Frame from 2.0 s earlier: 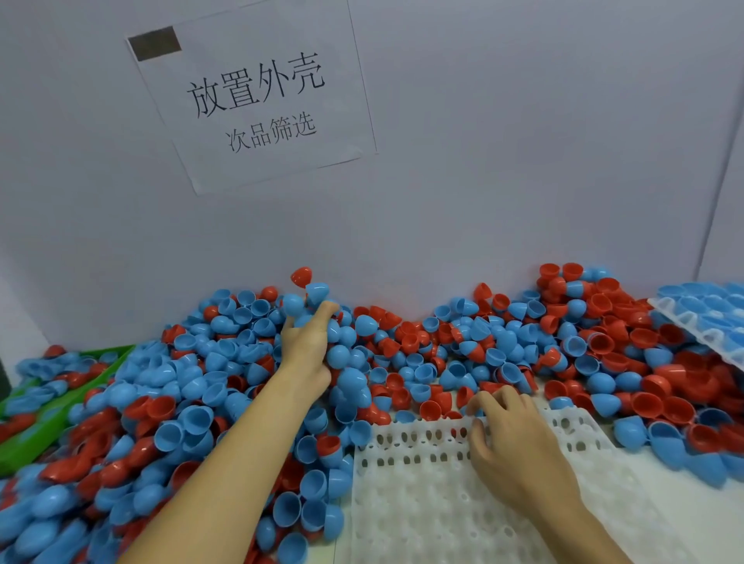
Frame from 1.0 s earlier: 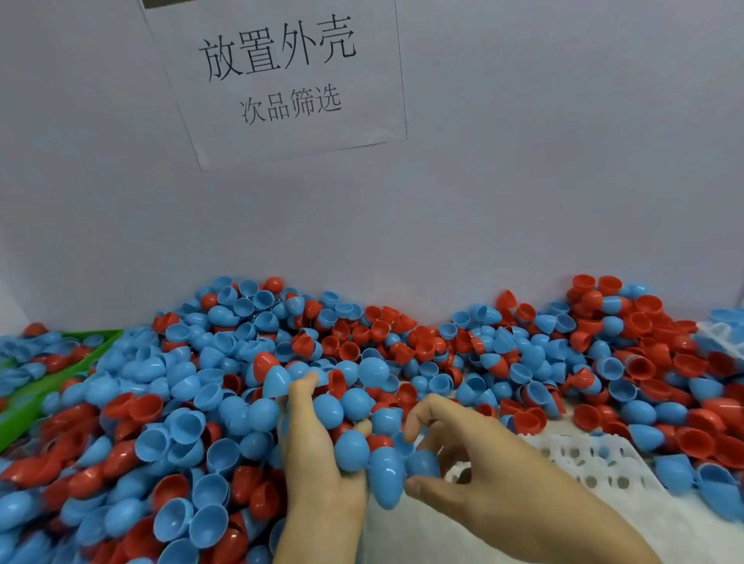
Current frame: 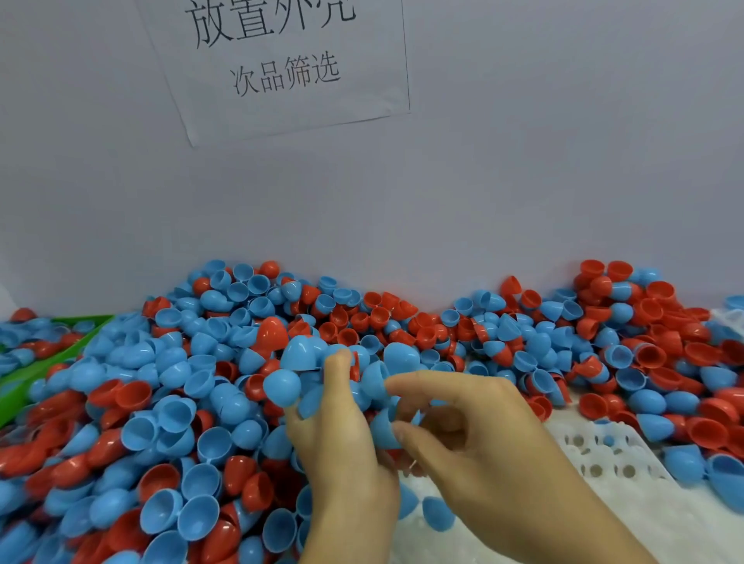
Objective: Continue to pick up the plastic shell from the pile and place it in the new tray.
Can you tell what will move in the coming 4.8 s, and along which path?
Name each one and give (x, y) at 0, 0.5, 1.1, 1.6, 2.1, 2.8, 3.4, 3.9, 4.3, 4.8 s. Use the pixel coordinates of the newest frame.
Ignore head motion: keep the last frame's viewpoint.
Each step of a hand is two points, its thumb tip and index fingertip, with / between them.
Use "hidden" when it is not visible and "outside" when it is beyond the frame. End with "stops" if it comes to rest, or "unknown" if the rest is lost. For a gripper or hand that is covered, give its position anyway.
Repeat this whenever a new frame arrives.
bunch of blue and red plastic shells: (328, 378) (271, 353) (250, 355) (247, 355) (238, 353) (234, 353) (277, 354) (282, 362) (292, 367) (305, 359)
blue plastic shell: (389, 424) (430, 402) (428, 440) (406, 463) (378, 469) stops
blue plastic shell: hidden (384, 437) (384, 437) (384, 437) (396, 423) (400, 384) (312, 380) (531, 17) hidden hidden
red plastic shell: (272, 334) (196, 291) (175, 305) (170, 304) (157, 303) (156, 304) (226, 304) (215, 314) (244, 315) (274, 287)
left hand: (349, 345)/(344, 350) (279, 321)/(276, 336) (251, 316)/(249, 336) (243, 315)/(242, 333) (233, 311)/(237, 327) (233, 313)/(229, 334) (297, 330)/(291, 328) (283, 333)/(278, 339) (301, 337)/(296, 340) (329, 328)/(345, 335)
right hand: (392, 421)/(365, 396) (445, 389)/(438, 375) (453, 425)/(459, 430) (451, 442)/(447, 447) (389, 432)/(388, 411) (398, 386)/(393, 364) (325, 396)/(321, 356) (466, 30)/(503, 71) (277, 324)/(273, 278) (354, 335)/(332, 332)

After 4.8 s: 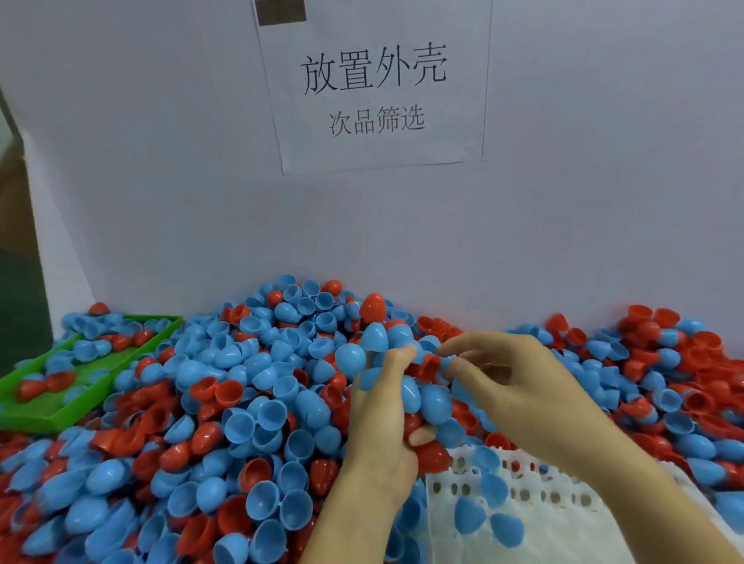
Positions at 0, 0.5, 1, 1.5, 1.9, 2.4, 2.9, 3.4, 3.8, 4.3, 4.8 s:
bunch of blue and red plastic shells: (398, 374) (369, 375) (351, 373) (348, 369) (346, 370) (349, 369) (350, 367) (346, 367) (341, 367) stops
blue plastic shell: (487, 522) (487, 522) (487, 522) (487, 522) (487, 522) (487, 522) (487, 524) (432, 462) (416, 428) (522, 443) (525, 470)
blue plastic shell: (437, 390) (438, 409) (484, 403) (456, 445) (455, 456) (453, 481) stops
red plastic shell: (373, 308) (327, 324) (307, 324) (302, 322) (302, 321) (306, 320) (307, 318) (302, 317) (298, 319) stops
left hand: (421, 349)/(435, 356) (382, 343)/(396, 353) (362, 340)/(370, 352) (358, 341)/(358, 356) (357, 336)/(365, 355) (359, 335)/(368, 354) (361, 335)/(367, 348) (355, 334)/(367, 353) (351, 334)/(360, 347) (345, 330)/(355, 348) (345, 331)/(356, 346)
right hand: (447, 357)/(429, 353) (439, 420)/(439, 397) (469, 425)/(501, 423) (453, 421)/(477, 450) (473, 440)/(469, 439) (473, 465)/(479, 475) (474, 513)/(473, 507) (437, 462)/(426, 455) (418, 423)/(406, 423) (517, 434)/(517, 439) (520, 467)/(497, 432)

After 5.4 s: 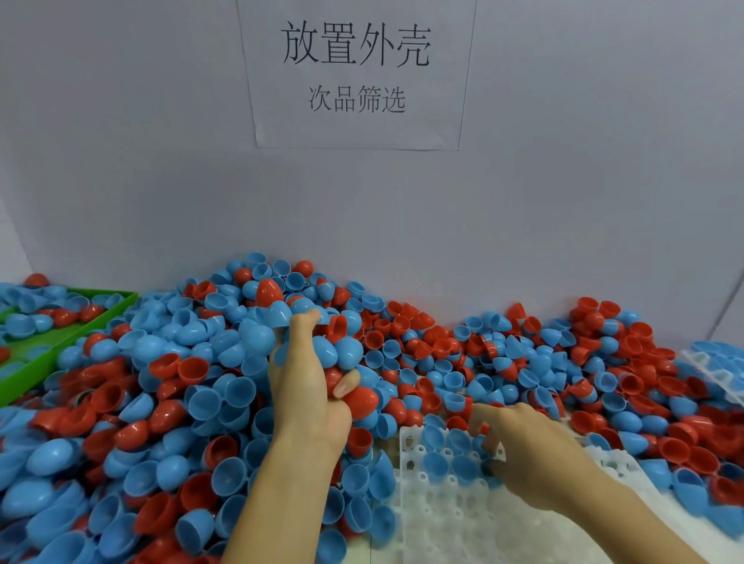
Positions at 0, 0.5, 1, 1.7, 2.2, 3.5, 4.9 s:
bunch of blue and red plastic shells: (312, 343) (321, 344) (353, 334) (321, 351) (303, 347) stops
blue plastic shell: hidden hidden (375, 364) (396, 399) (432, 414) hidden (436, 457)
red plastic shell: hidden hidden hidden (370, 406) (357, 398) stops
red plastic shell: (267, 293) (285, 294) (328, 266) (284, 304) (264, 300) (256, 296) (264, 294)
left hand: (322, 311)/(333, 323) (331, 310)/(344, 325) (370, 311)/(393, 325) (334, 316)/(340, 331) (317, 312)/(322, 320) (308, 308)/(317, 324) (315, 306)/(323, 320)
right hand: (483, 459)/(459, 423) (482, 452)/(462, 433) (398, 348)/(391, 395) (384, 378)/(385, 409) (427, 420)/(429, 405) (421, 432)/(406, 416) (583, 558)/(571, 458)

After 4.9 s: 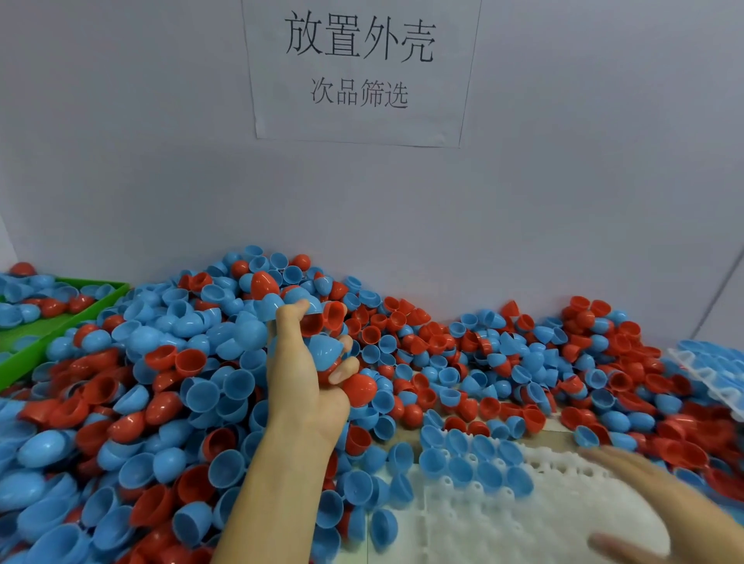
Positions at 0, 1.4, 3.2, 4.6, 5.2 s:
bunch of blue and red plastic shells: (302, 335) (356, 345) (367, 344) (424, 334) (418, 339)
red plastic shell: (356, 388) (418, 395) (453, 374) hidden hidden
red plastic shell: (323, 319) (377, 332) (391, 330) (457, 341) (453, 349)
red plastic shell: (264, 286) (328, 299) (344, 298) (421, 275) (412, 284)
left hand: (316, 298)/(323, 313) (367, 311)/(384, 334) (379, 308)/(378, 312) (458, 319)/(474, 337) (458, 324)/(458, 346)
right hand: (575, 546)/(563, 451) (405, 398)/(406, 388) (451, 372)/(445, 361) (475, 359)/(472, 356) (463, 357)/(456, 365)

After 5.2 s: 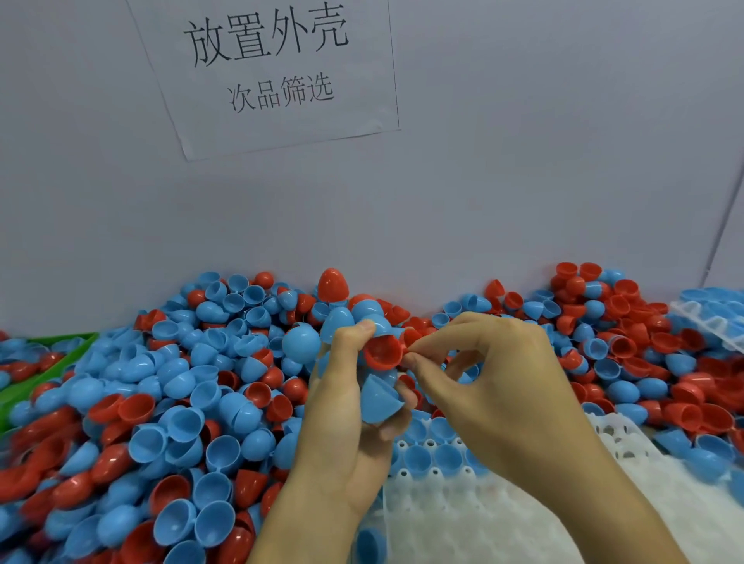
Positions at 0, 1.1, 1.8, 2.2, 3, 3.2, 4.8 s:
red plastic shell: (393, 351) (405, 362) (407, 347) (407, 352) (406, 367) (407, 369) hidden
red plastic shell: (332, 286) (332, 283) (340, 294) (335, 298) (350, 299) (352, 299) (343, 290)
left hand: (388, 322)/(401, 346) (386, 325)/(407, 340) (392, 328)/(410, 339) (382, 328)/(399, 337) (397, 325)/(421, 355) (398, 326)/(411, 359) (390, 324)/(404, 332)
right hand: (407, 358)/(401, 368) (415, 365)/(403, 365) (404, 359)/(403, 374) (425, 367)/(403, 372) (415, 373)/(409, 361) (410, 381)/(383, 369) (434, 370)/(424, 359)

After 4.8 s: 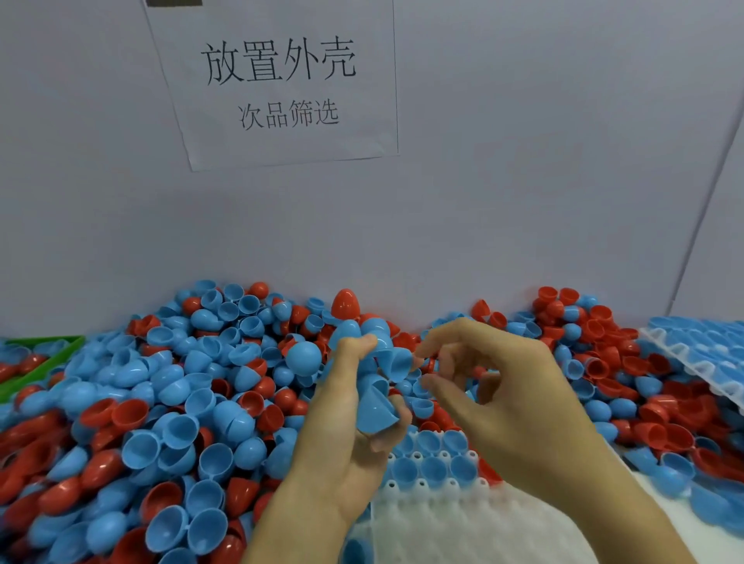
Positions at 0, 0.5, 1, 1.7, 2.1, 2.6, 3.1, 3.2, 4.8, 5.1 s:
bunch of blue and red plastic shells: (355, 361) (357, 365) (359, 370) (347, 362) (348, 359) (375, 370) (407, 398) (403, 395) hidden hidden
blue plastic shell: (393, 366) (402, 376) (409, 385) (553, 433) (542, 455) (545, 458) (550, 463) stops
red plastic shell: (345, 306) (353, 312) (361, 319) (349, 311) (349, 308) (387, 308) (462, 329) (474, 334) (553, 378) (586, 435)

